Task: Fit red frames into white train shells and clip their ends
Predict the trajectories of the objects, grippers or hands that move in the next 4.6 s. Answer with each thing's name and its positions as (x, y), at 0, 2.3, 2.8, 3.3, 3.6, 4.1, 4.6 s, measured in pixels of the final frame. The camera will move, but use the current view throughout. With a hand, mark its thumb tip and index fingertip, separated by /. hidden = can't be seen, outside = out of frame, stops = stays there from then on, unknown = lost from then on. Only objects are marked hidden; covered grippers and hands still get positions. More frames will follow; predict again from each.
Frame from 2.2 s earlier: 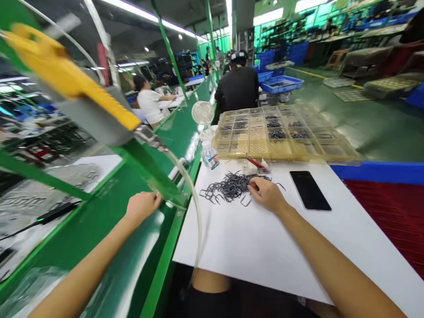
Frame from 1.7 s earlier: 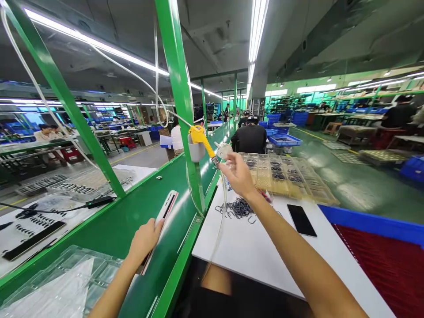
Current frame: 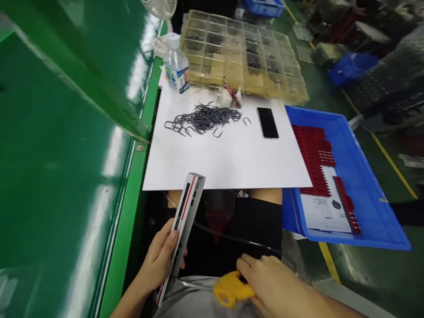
white train shell: (182, 231) hidden hidden hidden (216, 231) (230, 190) (272, 221)
red plastic frame: (346, 204) (346, 204) (351, 186) (358, 156) (234, 173) (238, 175) (238, 175)
right hand: (260, 277)/(245, 267) (326, 206)/(325, 202) unknown

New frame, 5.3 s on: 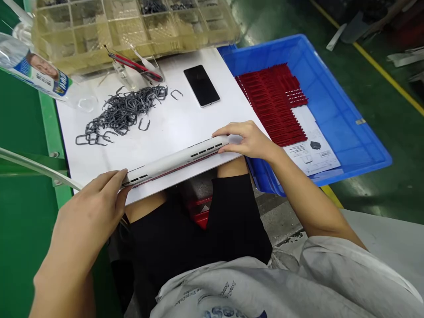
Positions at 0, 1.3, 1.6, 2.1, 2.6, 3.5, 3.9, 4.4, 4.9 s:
white train shell: (180, 159) (186, 155) (176, 160) (161, 170) (155, 173) (131, 187) (132, 188) (134, 192) (138, 192)
red plastic frame: (182, 168) hidden (172, 180) (158, 189) (159, 192) (166, 182) (152, 212) (154, 215) (157, 218)
left hand: (130, 184)/(128, 172) (161, 196)/(154, 178) (149, 194)/(139, 182) (147, 194)/(148, 186) (147, 200)/(146, 190) (142, 211)/(145, 208) (121, 223)/(138, 223) (124, 228)/(144, 223) (125, 229)/(143, 228)
right hand: (217, 153)/(212, 137) (168, 184)/(170, 171) (160, 178)/(166, 165) (152, 193)/(149, 175) (147, 201)/(131, 192) (137, 216)/(120, 209) (126, 230)/(114, 215) (123, 236)/(114, 220) (131, 236)/(115, 220)

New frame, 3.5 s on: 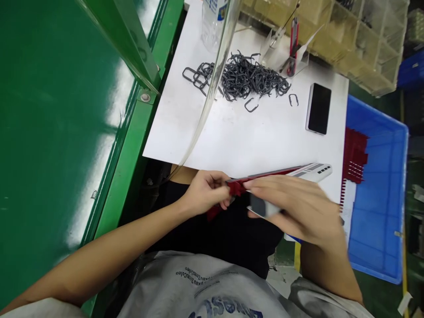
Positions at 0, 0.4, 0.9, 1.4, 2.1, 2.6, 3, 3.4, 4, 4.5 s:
white train shell: (291, 187) (290, 189) (287, 193) (290, 196) (290, 199) (298, 201) (295, 203) (291, 203) (294, 184) (280, 178)
red plastic frame: (255, 179) (242, 204) (242, 208) (241, 212) (244, 212) (246, 212) (244, 222) (241, 224) (239, 181) hidden
left hand: (236, 197)/(235, 194) (249, 210)/(244, 213) (245, 216)/(244, 215) (245, 216)/(239, 218) (244, 219)/(240, 220) (241, 216)/(239, 219) (243, 226)/(244, 225) (245, 230)/(245, 228) (243, 197)/(237, 186) (233, 182)/(239, 161)
right hand: (261, 212)/(250, 193) (250, 221)/(240, 195) (250, 227)/(239, 201) (249, 228)/(241, 201) (249, 229)/(237, 210) (268, 236)/(254, 205) (257, 237)/(246, 210) (252, 234)/(242, 215) (263, 194)/(264, 170) (246, 191)/(246, 164)

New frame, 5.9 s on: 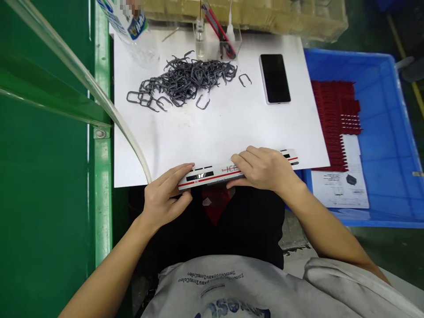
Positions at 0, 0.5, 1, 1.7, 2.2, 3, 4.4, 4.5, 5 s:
white train shell: (237, 170) (225, 166) (230, 228) (236, 258) (229, 263) (214, 266) (190, 217) (194, 222) (194, 246)
dark grey U-shaped clip: (203, 103) (203, 103) (203, 103) (203, 103) (203, 103) (203, 103) (210, 133) (206, 168) hidden
left hand: (184, 186)/(198, 167) (194, 183)/(200, 156) (219, 241)/(204, 220) (230, 267)/(217, 273) (225, 263)/(226, 270) outside/(221, 259) (190, 240)/(194, 226) (192, 244)/(194, 233) (202, 260)/(196, 256)
right hand: (224, 183)/(235, 161) (239, 175)/(252, 156) (275, 259)/(273, 208) (273, 239)/(259, 229) (262, 269)/(253, 223) (258, 302)/(246, 241) (204, 140)/(197, 135) (197, 168)/(185, 160) (210, 241)/(192, 229)

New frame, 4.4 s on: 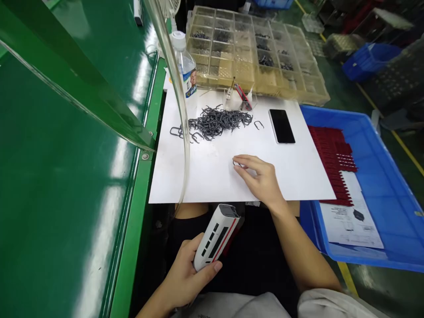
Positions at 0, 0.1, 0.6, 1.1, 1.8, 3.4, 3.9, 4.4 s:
white train shell: (215, 238) (220, 244) (232, 263) (246, 289) (248, 286) (252, 286) (223, 279) (180, 252)
dark grey U-shaped clip: (236, 163) (240, 192) hidden hidden hidden hidden hidden hidden
left hand: (219, 262)/(217, 250) (221, 265)/(218, 257) (233, 283)/(223, 281) (248, 317)/(233, 307) (247, 313)/(237, 304) (244, 300)/(238, 299) unknown
right hand: (235, 170)/(229, 165) (239, 192)/(231, 185) (258, 251)/(246, 239) (285, 305)/(263, 267) (281, 297)/(269, 268) (265, 301)/(268, 253) (279, 243)/(265, 228) (264, 125)/(261, 121)

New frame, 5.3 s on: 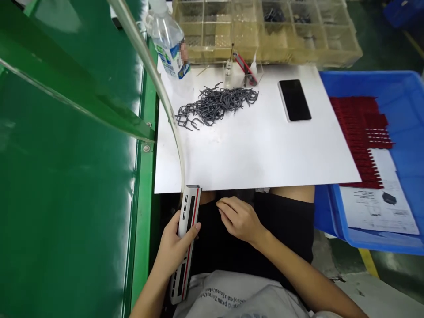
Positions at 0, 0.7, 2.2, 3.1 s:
white train shell: (185, 243) (186, 240) (224, 247) (254, 312)
left hand: (198, 218)/(194, 218) (198, 244)/(196, 236) (227, 264)/(222, 257) (234, 309)/(237, 297)
right hand: (221, 207)/(214, 202) (232, 193)/(222, 180) (238, 248)/(235, 228) outside

